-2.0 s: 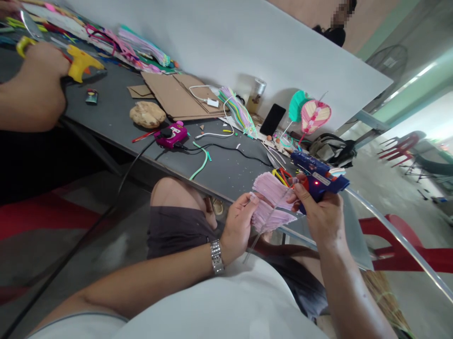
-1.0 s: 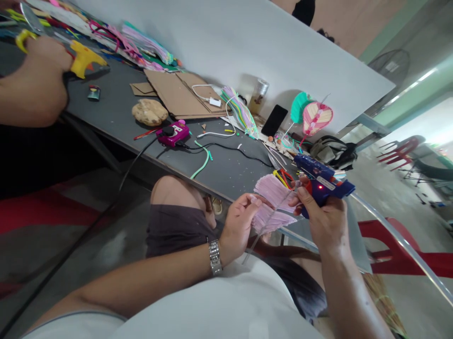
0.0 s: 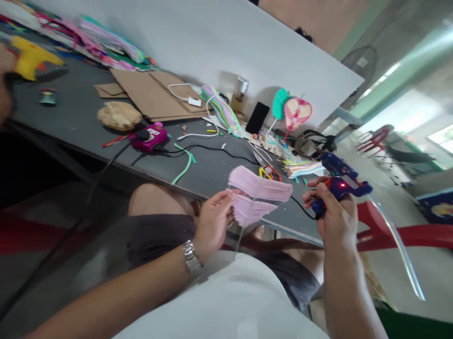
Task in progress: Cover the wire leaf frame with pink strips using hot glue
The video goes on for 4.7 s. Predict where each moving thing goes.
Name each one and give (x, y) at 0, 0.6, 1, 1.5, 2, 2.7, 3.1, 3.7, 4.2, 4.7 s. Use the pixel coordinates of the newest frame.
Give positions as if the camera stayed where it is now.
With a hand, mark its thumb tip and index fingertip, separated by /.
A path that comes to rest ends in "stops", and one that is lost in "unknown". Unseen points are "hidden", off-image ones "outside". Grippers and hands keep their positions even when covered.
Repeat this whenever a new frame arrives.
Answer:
pink pipe-cleaner leaf on wire frame: (255, 196) (264, 201) (278, 220) (274, 221) (275, 223) (274, 223) (275, 224) (265, 204) (270, 206) (260, 202)
blue hot glue gun: (343, 181) (318, 213) hidden hidden hidden hidden hidden (321, 212) (314, 212) (306, 212)
left hand: (241, 194)/(240, 195) (256, 195)/(251, 196) (273, 208)/(273, 212) (271, 208)/(269, 215) (271, 210)/(266, 215) (270, 208)/(264, 213) (268, 208)/(262, 209) (253, 197)/(244, 196) (259, 201)/(246, 198) (254, 197)/(245, 197)
right hand: (316, 184)/(315, 184) (323, 213)/(328, 218) (275, 198)/(269, 194) (268, 201)/(262, 205) (267, 202)/(261, 207) (267, 202)/(261, 206) (267, 201)/(261, 206) (329, 194)/(328, 191) unknown

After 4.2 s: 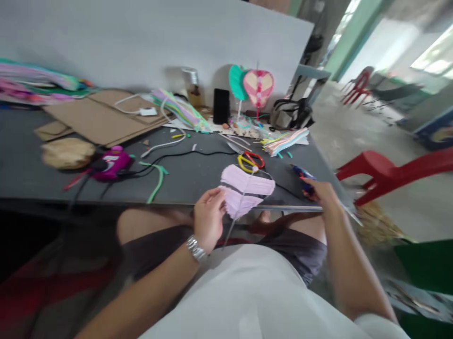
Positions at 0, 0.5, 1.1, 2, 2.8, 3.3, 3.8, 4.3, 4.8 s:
pink pipe-cleaner leaf on wire frame: (244, 191) (235, 190) (238, 190) stops
blue hot glue gun: (290, 182) (280, 185) (257, 196) (256, 196) (256, 198) stops

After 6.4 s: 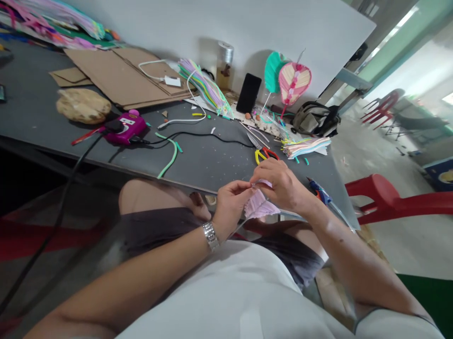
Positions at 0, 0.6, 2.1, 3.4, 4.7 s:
pink pipe-cleaner leaf on wire frame: (260, 201) (262, 204) (276, 177) (275, 185) (275, 190)
left hand: (262, 188)/(254, 189) (262, 187)/(257, 188) (256, 178)/(249, 178) (248, 185)/(247, 191) (247, 189)/(244, 193)
right hand: (256, 183)/(252, 187) (265, 185)/(255, 192) (269, 199)/(265, 202) (275, 208)/(269, 213) (273, 213)/(268, 216)

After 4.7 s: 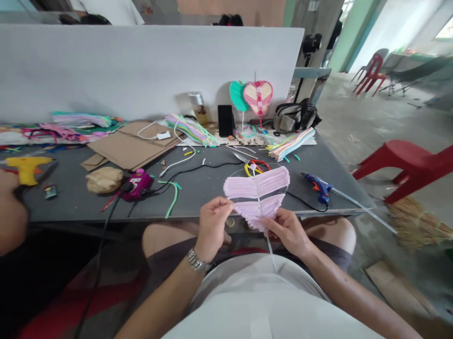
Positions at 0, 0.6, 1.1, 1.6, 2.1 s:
pink pipe-cleaner leaf on wire frame: (258, 197) (256, 197) (248, 189) (252, 180) (248, 179)
left hand: (233, 204)/(232, 209) (230, 204)/(230, 209) (226, 200)/(226, 204) (234, 202)/(237, 202) (255, 209)/(256, 208)
right hand: (260, 219)/(262, 223) (279, 198)/(282, 204) (261, 216)/(259, 222) (257, 219)/(258, 221) (253, 215)/(257, 220)

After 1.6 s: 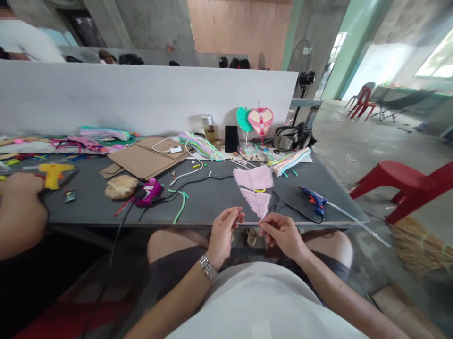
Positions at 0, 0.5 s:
left hand: (239, 208)/(241, 210) (258, 215)/(258, 215)

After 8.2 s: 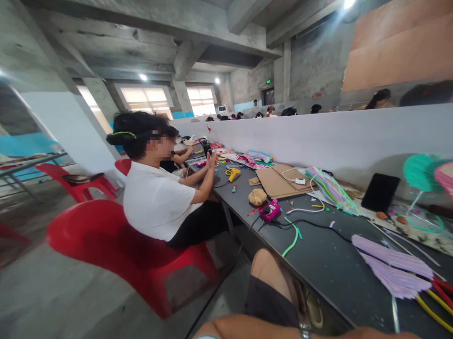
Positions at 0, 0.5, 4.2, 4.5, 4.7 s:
glass tea bottle with silver lid: hidden outside (357, 174) stops

